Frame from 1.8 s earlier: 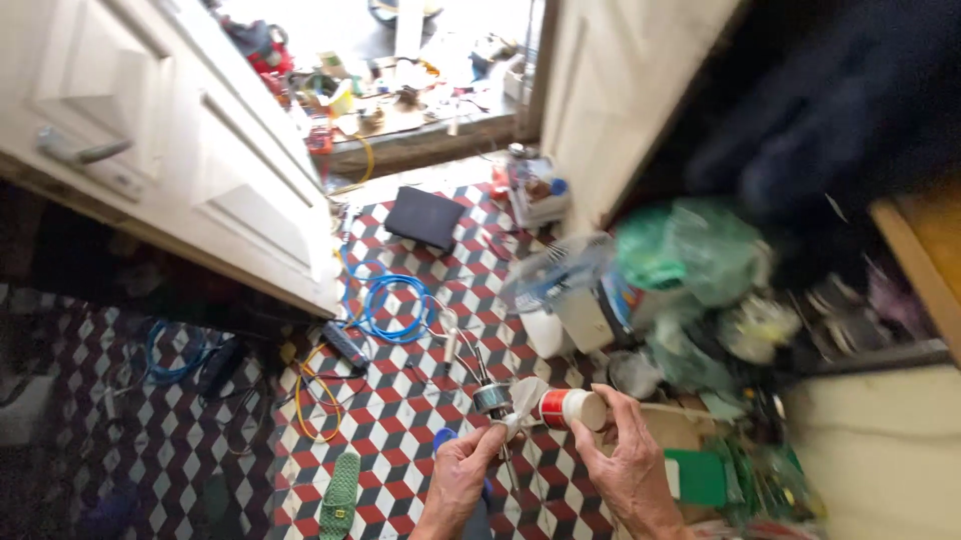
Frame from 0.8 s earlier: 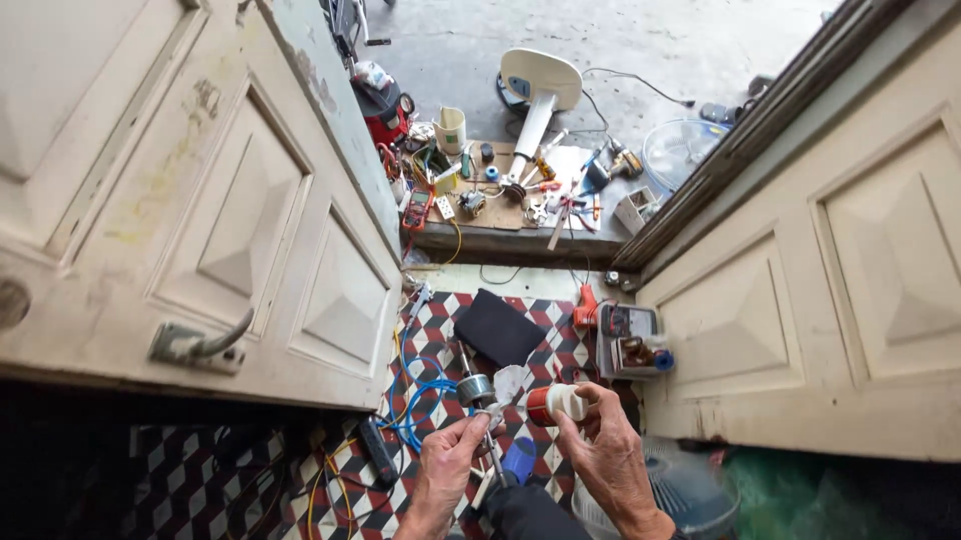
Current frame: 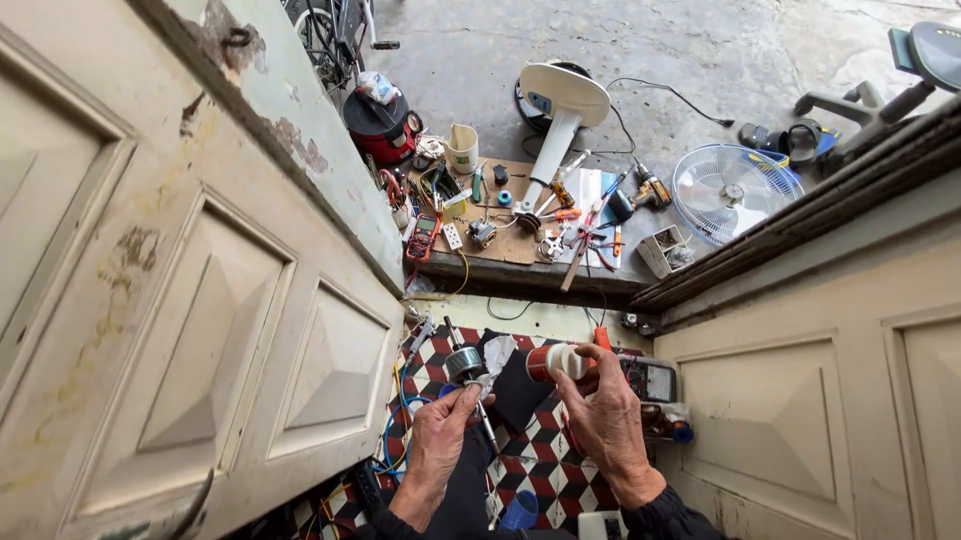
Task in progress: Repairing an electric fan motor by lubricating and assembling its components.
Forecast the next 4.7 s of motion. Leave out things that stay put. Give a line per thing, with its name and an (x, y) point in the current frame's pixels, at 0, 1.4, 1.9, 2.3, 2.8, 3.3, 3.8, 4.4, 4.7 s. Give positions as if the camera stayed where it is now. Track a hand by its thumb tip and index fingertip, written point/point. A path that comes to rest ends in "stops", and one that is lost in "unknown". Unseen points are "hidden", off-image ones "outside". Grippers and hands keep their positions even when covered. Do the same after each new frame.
metal fan rotor with shaft: (464, 363) (485, 100) (451, 94) (424, 91) (468, 145) (487, 186) (493, 203) stops
white flip-top bottle with red label: (556, 363) (556, 118) (535, 128) (505, 164) (508, 195) (513, 212) (517, 211) stops
scrap of white tissue: (497, 355) (511, 19) (469, 26) (432, 38) (464, 115) (489, 166) (497, 183) stops
left hand: (478, 390)/(493, 394) (495, 156)/(502, 168) (461, 146)/(465, 155) (435, 138)/(438, 144) (479, 174)/(485, 178) (496, 209)/(498, 216) (500, 225)/(501, 231) (506, 224)/(501, 228) (495, 222)/(496, 227)
right hand: (559, 380)/(579, 348) (558, 127)/(573, 102) (533, 131)/(542, 117) (502, 167)/(513, 157) (504, 201)/(510, 187) (509, 217)/(518, 203) (513, 217)/(523, 204) (520, 211)/(530, 202) (518, 209)/(529, 202)

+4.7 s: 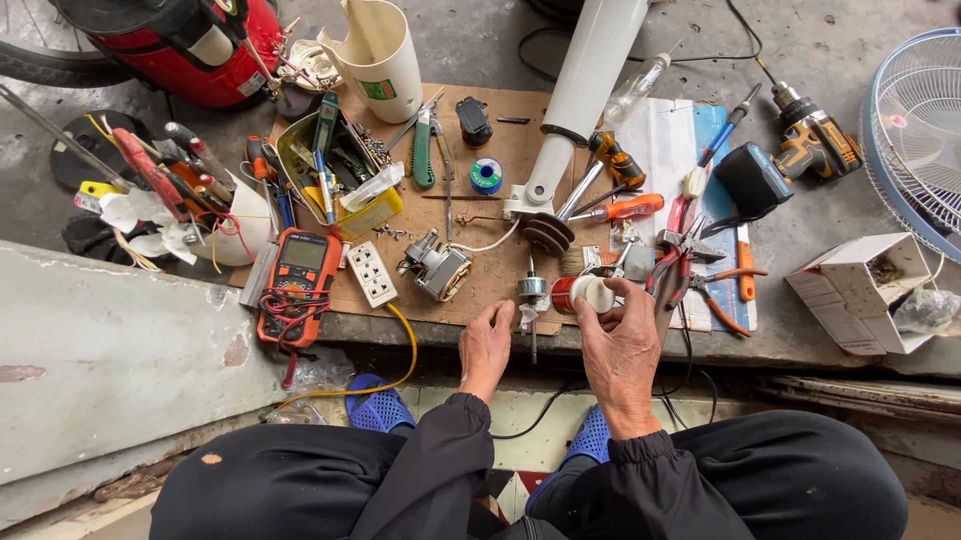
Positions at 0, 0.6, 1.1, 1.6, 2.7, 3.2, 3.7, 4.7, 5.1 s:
white flip-top bottle with red label: (581, 295) (518, 328) (491, 343) (480, 346) (511, 369) (516, 366) (523, 361) stops
left hand: (508, 307)/(508, 306) (533, 340)/(525, 308) (521, 357)/(493, 319) (515, 356)/(482, 317) (469, 305)/(520, 306) (486, 292)/(535, 293) (458, 287)/(519, 278) (454, 295)/(514, 280) (454, 296)/(512, 281)
right hand: (577, 302)/(606, 284) (521, 318)/(524, 298) (527, 287)/(517, 327) (528, 308)/(510, 298) (518, 393)/(507, 342) (528, 391)/(516, 333) (525, 390)/(520, 323) (513, 383)/(522, 325) (513, 381)/(522, 325)

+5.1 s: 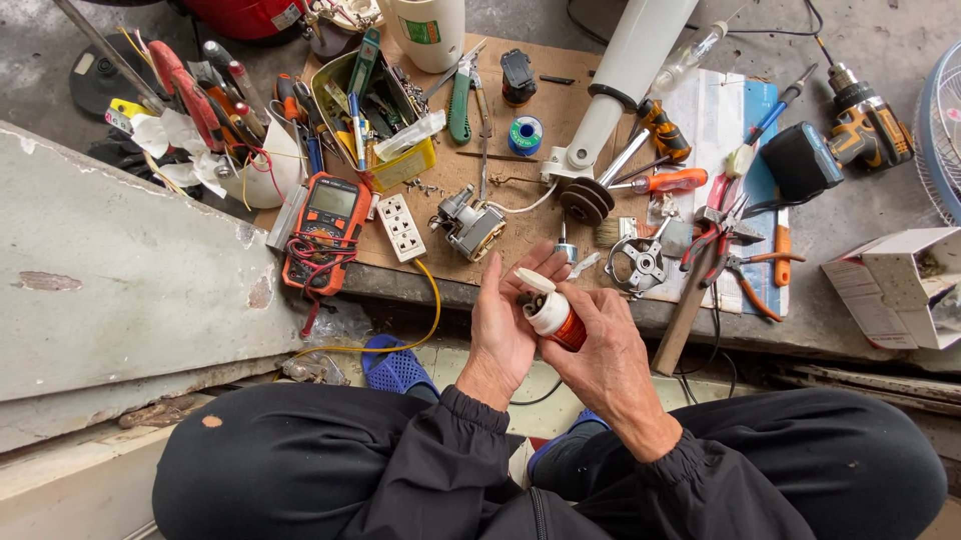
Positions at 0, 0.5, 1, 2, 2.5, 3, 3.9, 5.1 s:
white flip-top bottle with red label: (556, 320) (560, 315) (568, 303) (523, 243) stops
small washers and black bushing: (526, 301) (519, 298) (512, 288) (474, 292) (494, 297) (500, 300) (510, 304) (506, 305)
small white washer: hidden hidden (517, 274) (477, 272) (498, 275) (505, 275) (523, 271) (533, 274)
left hand: (488, 252)/(547, 243) (484, 255)/(535, 243) (479, 250)/(522, 238) (429, 253)/(475, 231) (444, 254)/(497, 234) (451, 254)/(506, 233) (472, 260)/(516, 242) (466, 261)/(510, 242)
right hand: (541, 343)/(555, 287) (544, 339)/(559, 282) (540, 322)/(576, 275) (537, 265)/(572, 228) (505, 293)/(508, 282) (502, 289)/(502, 282) (533, 272)/(527, 267) (541, 273)/(533, 275)

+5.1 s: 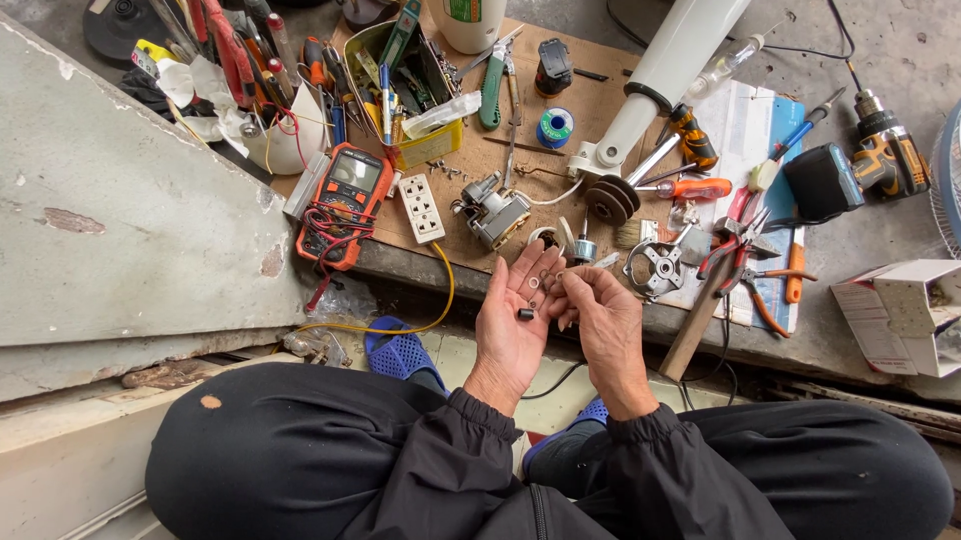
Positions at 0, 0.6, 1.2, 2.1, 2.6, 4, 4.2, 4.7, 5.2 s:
small washers and black bushing: (529, 303) (524, 305) (546, 305) (560, 305) (555, 308) stops
small white washer: (560, 274) (578, 280) (613, 295) (578, 311) (576, 313) (689, 266) (679, 255) (682, 258) (686, 259)
left hand: (494, 255)/(538, 241) (491, 261)/(528, 243) (519, 258)/(557, 245) (532, 257)/(574, 248) (528, 261)/(566, 250) (532, 264)/(564, 271) stops
right hand: (568, 275)/(559, 276) (583, 283)/(584, 279) (627, 284)/(614, 292) (587, 301)/(574, 292) (584, 310)/(571, 293) (697, 266)/(701, 258) (682, 261)/(684, 251) (687, 263)/(680, 253) (688, 267)/(690, 253)

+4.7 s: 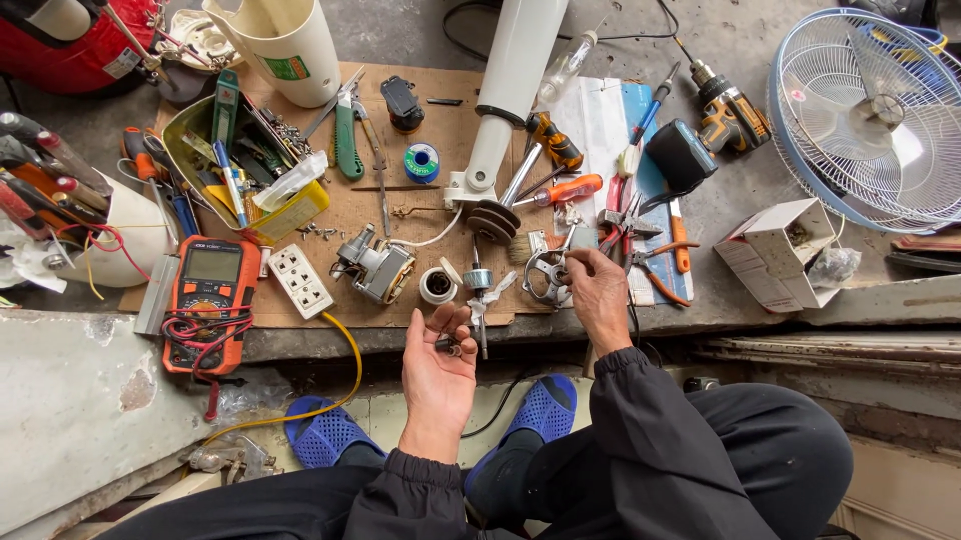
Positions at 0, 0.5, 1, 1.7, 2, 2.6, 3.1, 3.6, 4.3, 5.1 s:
white flip-top bottle with red label: (438, 285) (438, 285) (438, 285) (438, 285) (438, 285) (436, 293) (424, 359) (399, 372) (403, 372) (432, 352)
small washers and black bushing: (447, 347) (445, 347) (443, 348) (428, 342) (388, 340) (378, 343) (364, 349) hidden hidden hidden
left hand: (412, 307)/(446, 304) (408, 308)/(442, 304) (408, 310)/(442, 305) (386, 308)/(422, 301) (337, 312)/(375, 298) (325, 319)/(369, 299) (307, 325)/(363, 303) (259, 360)/(341, 290) (314, 391)/(313, 290) (413, 330)/(415, 301)
right hand: (568, 264)/(560, 256) (571, 267)/(571, 252) (568, 265)/(571, 251) (583, 259)/(580, 248) (468, 315)/(473, 287) (406, 301)/(441, 272) (408, 382)/(429, 334) (379, 397)/(396, 340) (379, 393)/(396, 336) (402, 376)/(429, 319)

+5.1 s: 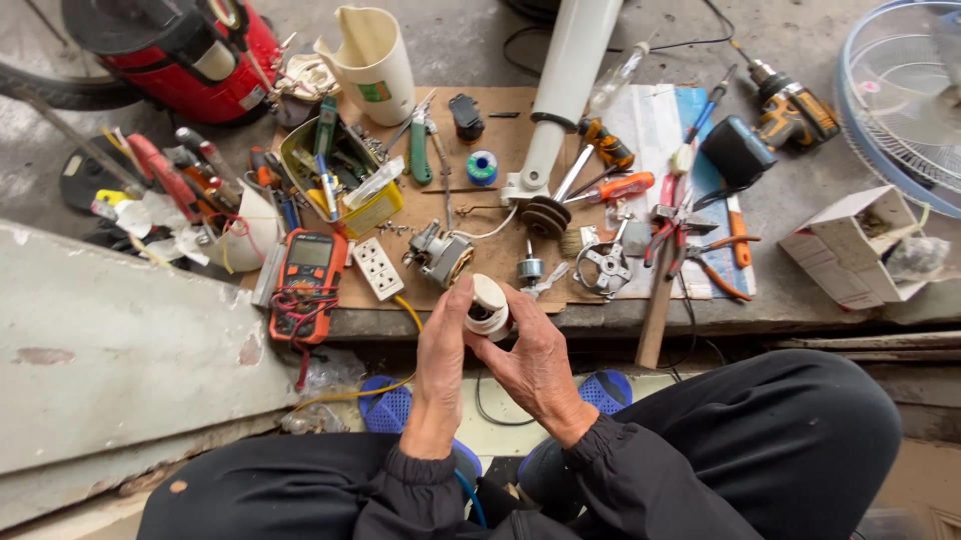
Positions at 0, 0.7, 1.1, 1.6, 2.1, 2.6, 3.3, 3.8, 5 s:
metal fan rotor with shaft: (530, 268) (530, 268) (530, 268) (530, 268) (530, 268) (530, 268) (524, 276) (532, 274) (481, 278)
white flip-top bottle with red label: (488, 315) (529, 296) (576, 274) (816, 182) (785, 200) stops
scrap of white tissue: (550, 279) (550, 279) (550, 279) (550, 279) (550, 279) (550, 279) (542, 289) (504, 288) (518, 256)
left hand: (471, 287)/(474, 271) (510, 302)/(519, 279) (564, 283)/(551, 255) (555, 271)/(550, 257) (493, 308)/(521, 326) (503, 308)/(497, 304) (522, 310)/(517, 308) (496, 295)/(499, 294) (458, 297)/(476, 283)
right hand: (462, 333)/(485, 284) (516, 324)/(534, 272) (557, 312)/(592, 236) (804, 178)/(851, 153) (795, 184)/(803, 201) (824, 258)/(838, 233) (518, 336)/(515, 340) (548, 350)/(533, 358) (532, 342)/(502, 347)

